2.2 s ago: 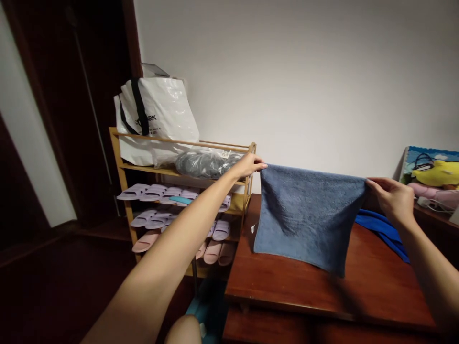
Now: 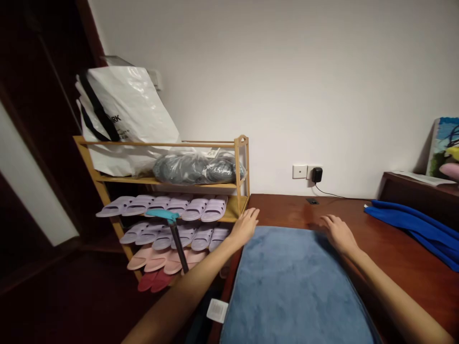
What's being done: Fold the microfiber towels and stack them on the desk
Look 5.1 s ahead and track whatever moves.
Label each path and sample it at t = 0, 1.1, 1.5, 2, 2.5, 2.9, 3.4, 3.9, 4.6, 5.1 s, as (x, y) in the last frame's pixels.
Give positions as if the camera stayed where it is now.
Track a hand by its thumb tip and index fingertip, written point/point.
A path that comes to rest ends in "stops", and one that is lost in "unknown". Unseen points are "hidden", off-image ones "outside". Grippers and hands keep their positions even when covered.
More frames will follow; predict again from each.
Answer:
gray-blue microfiber towel: (296, 287) (293, 291) (293, 297) (296, 286) (290, 284) (287, 279) (288, 278) (288, 268) (286, 248) (281, 225)
left hand: (258, 222)/(260, 213) (275, 317)/(280, 278) outside/(287, 318) (276, 336)/(284, 297) outside/(282, 301) (269, 338)/(279, 297) (266, 338)/(279, 296) outside/(280, 302) (278, 263)/(273, 244) unknown
right hand: (321, 227)/(319, 220) (329, 326)/(317, 284) outside/(330, 300) (333, 326)/(323, 283) (328, 327)/(320, 284) (327, 319)/(319, 279) (333, 331)/(324, 290) outside/(319, 301) (303, 271)/(305, 248) (293, 241)/(298, 227)

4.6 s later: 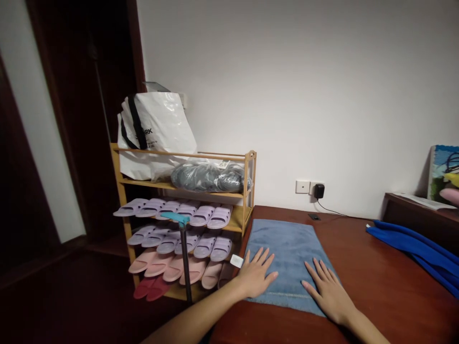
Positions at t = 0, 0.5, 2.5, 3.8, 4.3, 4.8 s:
gray-blue microfiber towel: (287, 260) (283, 238) (284, 230) stops
bright blue microfiber towel: (417, 253) (417, 253) (417, 253) (417, 253) (417, 253) (382, 248)
right hand: (303, 284)/(306, 262) (295, 255)/(299, 242) (434, 298)/(441, 294) unknown

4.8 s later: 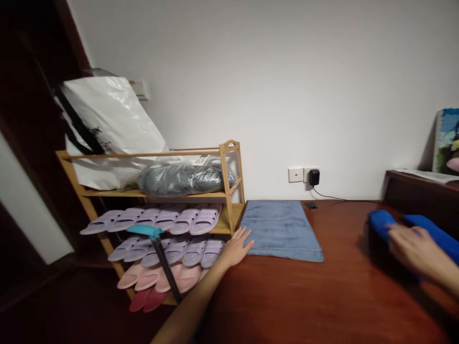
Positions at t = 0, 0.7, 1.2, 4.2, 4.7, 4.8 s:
bright blue microfiber towel: (391, 239) (400, 289) outside outside outside outside
left hand: (253, 241)/(251, 231) (258, 249)/(260, 232) outside (264, 299)/(267, 274) (245, 293)/(253, 271) (243, 296)/(251, 271)
right hand: (392, 245)/(389, 244) (393, 294)/(386, 271) (362, 319)/(375, 294) outside (258, 318)/(258, 318) (250, 291)/(254, 293)

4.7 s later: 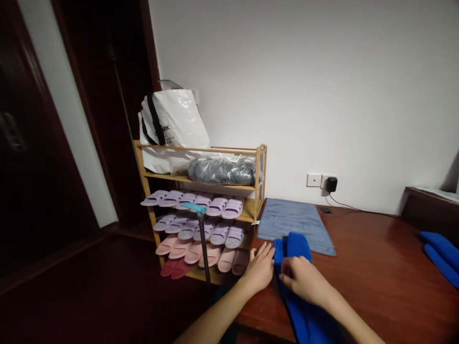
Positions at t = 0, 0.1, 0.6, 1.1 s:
bright blue microfiber towel: (305, 291) (303, 290) (302, 286) (345, 292)
right hand: (285, 275)/(284, 277) (277, 261)/(278, 263) (281, 258)/(285, 264) unknown

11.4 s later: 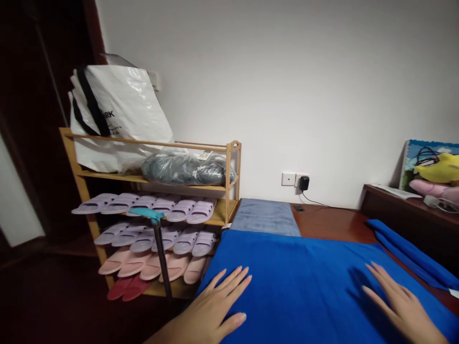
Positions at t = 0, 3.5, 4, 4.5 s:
bright blue microfiber towel: (316, 291) (392, 299) hidden outside
left hand: (242, 321)/(255, 280) (278, 180)/(281, 180) (161, 192)/(172, 203) (204, 225)/(197, 240)

